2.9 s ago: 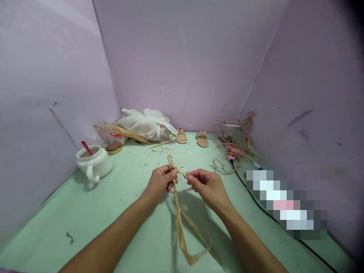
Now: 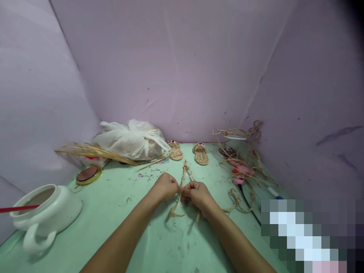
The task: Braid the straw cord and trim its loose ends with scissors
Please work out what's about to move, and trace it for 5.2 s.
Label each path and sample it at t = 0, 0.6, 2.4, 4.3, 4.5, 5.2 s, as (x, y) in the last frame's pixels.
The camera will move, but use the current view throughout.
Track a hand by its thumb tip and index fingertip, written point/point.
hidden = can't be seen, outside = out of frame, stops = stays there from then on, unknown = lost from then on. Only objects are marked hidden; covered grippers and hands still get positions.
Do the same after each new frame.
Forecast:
right hand: (183, 194)/(184, 194) (180, 186)/(180, 190) (184, 185)/(181, 184) (183, 189)/(183, 191) stops

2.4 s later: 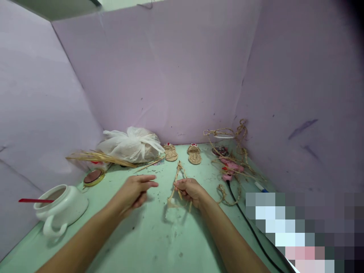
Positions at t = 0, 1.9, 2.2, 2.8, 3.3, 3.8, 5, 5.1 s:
right hand: (174, 182)/(173, 182) (174, 186)/(173, 188) (174, 184)/(173, 186) (173, 186)/(174, 187) (173, 184)/(176, 187) (173, 185)/(176, 190) (170, 197)/(171, 203) (172, 185)/(174, 194)

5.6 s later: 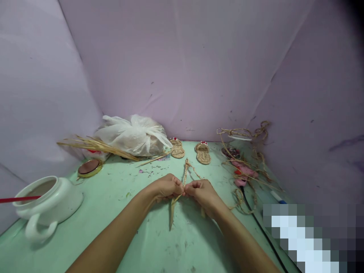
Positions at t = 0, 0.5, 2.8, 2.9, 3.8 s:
left hand: (185, 194)/(184, 194) (189, 205)/(190, 204) (177, 194)/(176, 195) (179, 196)/(178, 198) (190, 192)/(189, 192)

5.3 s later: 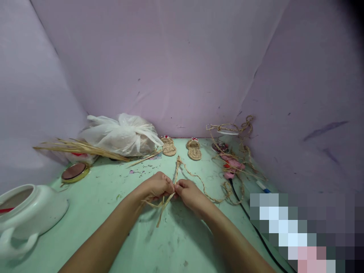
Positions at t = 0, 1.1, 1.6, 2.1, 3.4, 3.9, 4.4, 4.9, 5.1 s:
right hand: (175, 187)/(172, 194) (176, 193)/(177, 193) (179, 196)/(177, 198) (178, 199)/(176, 200) (175, 192)/(178, 196) (174, 191)/(178, 196) (179, 196)/(178, 196) (176, 192)/(176, 195) (174, 192)/(177, 194)

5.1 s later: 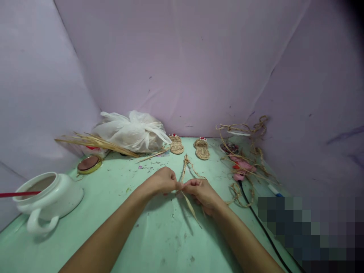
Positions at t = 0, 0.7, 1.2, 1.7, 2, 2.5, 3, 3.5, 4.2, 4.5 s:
single straw strip: (151, 157) (160, 152) (149, 197) (161, 189) (161, 180) (172, 191) (165, 198) (173, 198) (178, 189) (176, 189)
left hand: (181, 187)/(177, 190) (162, 155)/(160, 151) (147, 177)/(145, 175) (152, 192)/(150, 188) (157, 188)/(156, 184) (174, 200)/(171, 204) (152, 187)/(151, 188) (176, 192)/(174, 191) (174, 191)/(168, 200) (175, 192)/(162, 201)

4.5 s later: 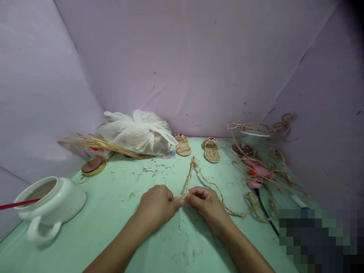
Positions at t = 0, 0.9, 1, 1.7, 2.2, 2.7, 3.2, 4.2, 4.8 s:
single straw strip: (182, 197) (184, 196) (164, 227) (173, 237) (153, 239) (169, 244) (167, 238) (164, 227) (164, 223)
left hand: (181, 201)/(166, 212) (182, 199)/(182, 201) (184, 199)/(181, 197) (182, 201)/(179, 201) (191, 222)/(196, 208) (192, 192)/(193, 205) (185, 200)/(182, 206) (191, 203)/(189, 206) (186, 202)/(186, 206)
right hand: (186, 196)/(186, 199) (186, 195)/(185, 199) (186, 194)/(185, 199) (187, 197)/(185, 200) (188, 197)/(187, 199) (186, 195)/(189, 202) (190, 197)/(189, 202) (189, 230)/(183, 228) (190, 204)/(194, 205)

